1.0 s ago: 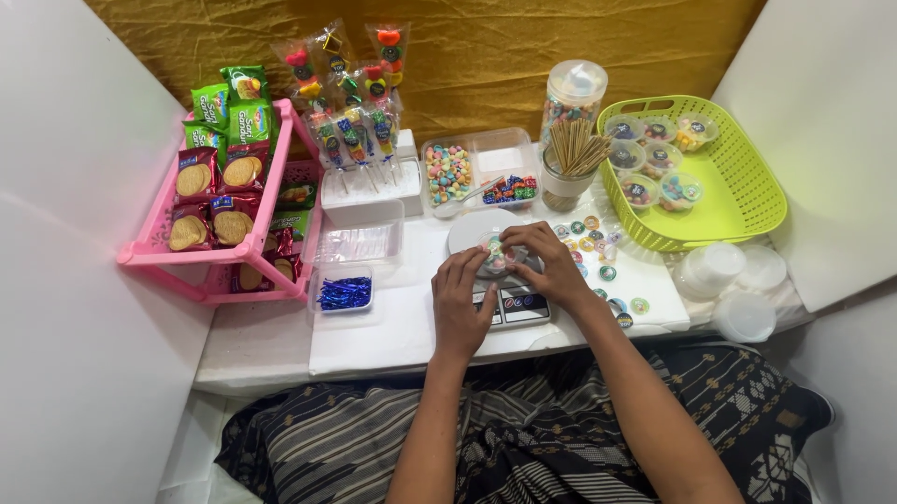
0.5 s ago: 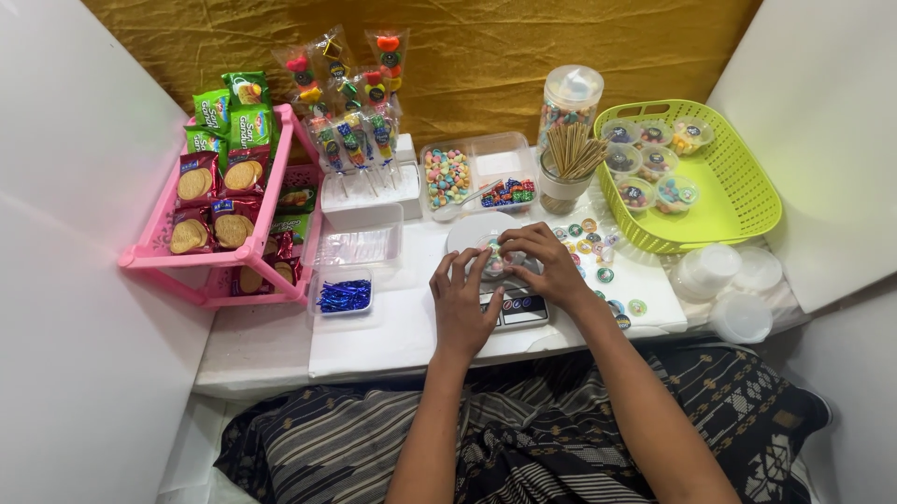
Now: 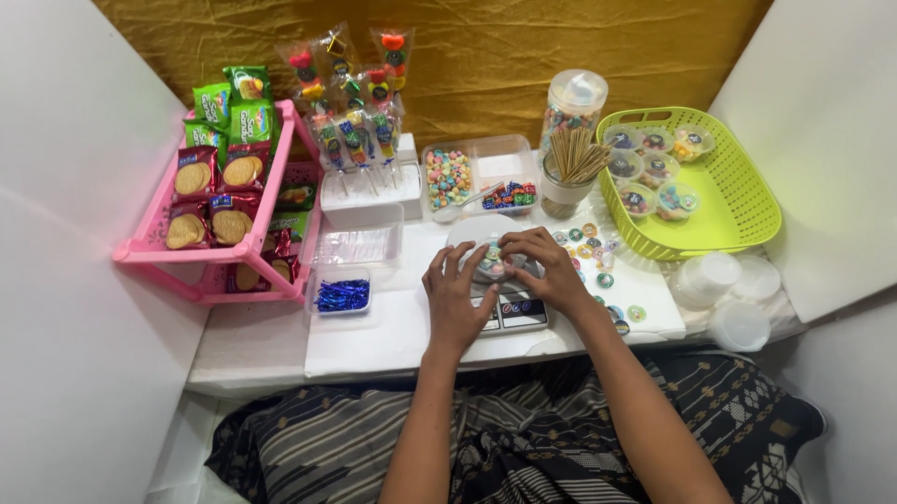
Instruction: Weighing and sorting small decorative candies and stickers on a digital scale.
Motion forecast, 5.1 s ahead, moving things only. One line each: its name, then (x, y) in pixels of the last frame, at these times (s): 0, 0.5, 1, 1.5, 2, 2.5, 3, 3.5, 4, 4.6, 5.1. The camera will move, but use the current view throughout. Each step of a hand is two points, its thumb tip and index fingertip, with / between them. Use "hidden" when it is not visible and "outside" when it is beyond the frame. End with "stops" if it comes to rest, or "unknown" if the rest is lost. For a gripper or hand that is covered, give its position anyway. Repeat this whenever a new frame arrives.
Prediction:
small clear lidded cup of pastel candies: (493, 260) (494, 256) (570, 206) (710, 192) (713, 183) (715, 178) (709, 174) stops
empty clear plastic cup with lid: (712, 272) (712, 272) (712, 272) (712, 272) (712, 272) (712, 272) (712, 272) (712, 272) (712, 272) (718, 267) (748, 240)
left hand: (498, 290)/(489, 247) (485, 285)/(473, 242) (479, 282)/(466, 242) (476, 284)/(462, 247) (469, 280)/(460, 251) (467, 280)/(462, 255) (465, 278)/(464, 259) (465, 278)/(464, 260) (466, 279)/(467, 259) stops
right hand: (500, 268)/(498, 256) (494, 275)/(501, 253) (562, 229)/(582, 212) (698, 206)/(721, 197) (713, 203)/(721, 191) (721, 217)/(709, 198) (686, 209)/(699, 196) (705, 198)/(708, 184) (704, 264)/(736, 253) (700, 263)/(736, 248) (733, 237)/(765, 218)

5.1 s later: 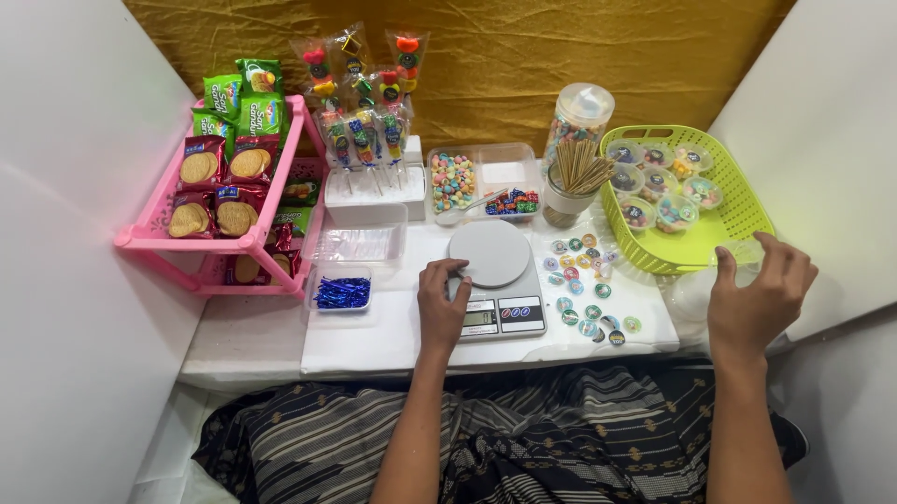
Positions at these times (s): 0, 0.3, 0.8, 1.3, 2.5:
empty clear plastic cup with lid: (739, 256) (738, 249) (642, 262) (486, 268) (493, 256)
left hand: (467, 284)/(468, 267) (468, 284)/(469, 267) (472, 284)/(467, 257) (471, 294)/(459, 242) (458, 273)/(442, 246)
right hand: (724, 253)/(756, 236) (706, 251)/(761, 223) (613, 277)/(659, 262) (527, 303)/(551, 297) (535, 296)/(542, 262)

